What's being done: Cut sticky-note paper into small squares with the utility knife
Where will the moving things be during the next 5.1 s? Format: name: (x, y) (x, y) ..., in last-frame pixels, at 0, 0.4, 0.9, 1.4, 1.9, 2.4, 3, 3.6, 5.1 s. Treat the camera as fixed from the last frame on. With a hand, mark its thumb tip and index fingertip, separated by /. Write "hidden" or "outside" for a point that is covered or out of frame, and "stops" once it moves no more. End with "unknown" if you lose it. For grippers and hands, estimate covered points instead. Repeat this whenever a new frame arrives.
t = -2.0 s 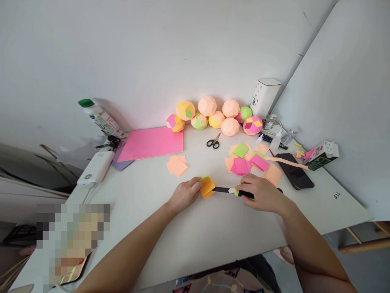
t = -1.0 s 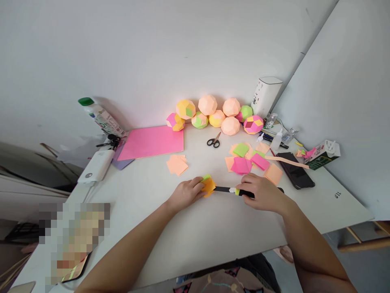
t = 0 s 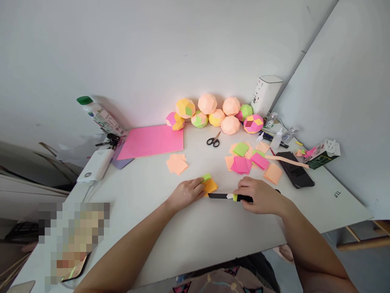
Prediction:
black and green utility knife: (235, 198) (234, 199) (233, 199) (234, 197) (232, 197) (233, 196) (229, 193) (225, 190) (222, 186)
right hand: (245, 199)/(233, 198) (243, 200)/(232, 200) (242, 201)/(230, 200) (243, 199)/(233, 199) (241, 202)/(232, 199) (241, 201)/(233, 197) (236, 198)/(228, 193) (231, 196)/(225, 189) (228, 190)/(222, 185)

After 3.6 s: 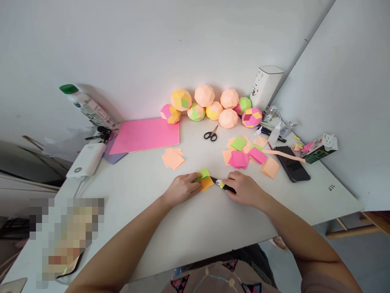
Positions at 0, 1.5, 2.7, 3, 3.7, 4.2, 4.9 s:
black and green utility knife: (222, 185) (220, 180) (229, 182) (229, 182) (237, 187) (233, 184) (237, 187)
left hand: (200, 184)/(195, 190) (201, 184)/(197, 189) (199, 183)/(199, 181) (194, 178)/(197, 180) (198, 181)/(200, 182) (200, 183)/(201, 182) (200, 184)/(201, 181)
right hand: (228, 190)/(222, 183) (225, 185)/(219, 179) (237, 184)/(227, 181) (237, 185)/(226, 182) (247, 189)/(234, 189) (243, 187)/(230, 184) (247, 189)/(234, 189)

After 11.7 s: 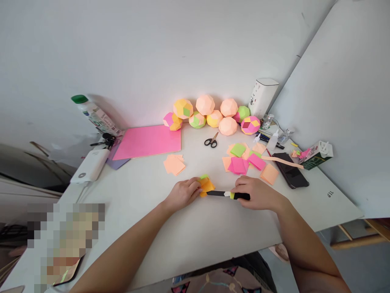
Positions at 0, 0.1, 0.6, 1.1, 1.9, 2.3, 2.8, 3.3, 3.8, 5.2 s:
black and green utility knife: (233, 195) (233, 195) (230, 197) (232, 196) (227, 192) (226, 190) (226, 189) (220, 186) (220, 185) (236, 194)
right hand: (242, 198)/(230, 196) (242, 198)/(231, 196) (239, 202)/(228, 198) (240, 200)/(228, 197) (235, 195)/(225, 190) (232, 195)/(225, 190) (231, 193)/(224, 187) (225, 191)/(220, 185) (225, 190)/(219, 183) (246, 195)/(233, 196)

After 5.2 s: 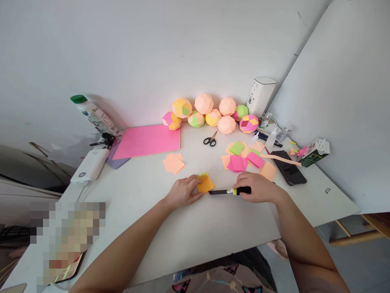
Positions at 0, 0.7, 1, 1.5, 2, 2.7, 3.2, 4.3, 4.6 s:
right hand: (244, 192)/(232, 193) (242, 191)/(230, 190) (242, 190)/(230, 189) (241, 189)/(230, 188) (241, 190)/(230, 189) (241, 190)/(230, 188) (243, 193)/(231, 192) (239, 200)/(228, 195) (238, 198)/(228, 194)

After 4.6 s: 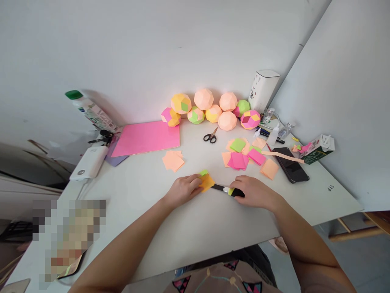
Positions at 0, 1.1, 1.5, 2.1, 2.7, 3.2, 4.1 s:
black and green utility knife: (230, 191) (226, 184) (221, 181) (225, 182) (230, 182) (234, 189) (231, 188)
right hand: (239, 196)/(228, 191) (230, 188)/(225, 183) (227, 186)/(222, 180) (230, 186)/(224, 182) (238, 184)/(228, 182) (244, 190)/(233, 190) (240, 191)/(230, 190)

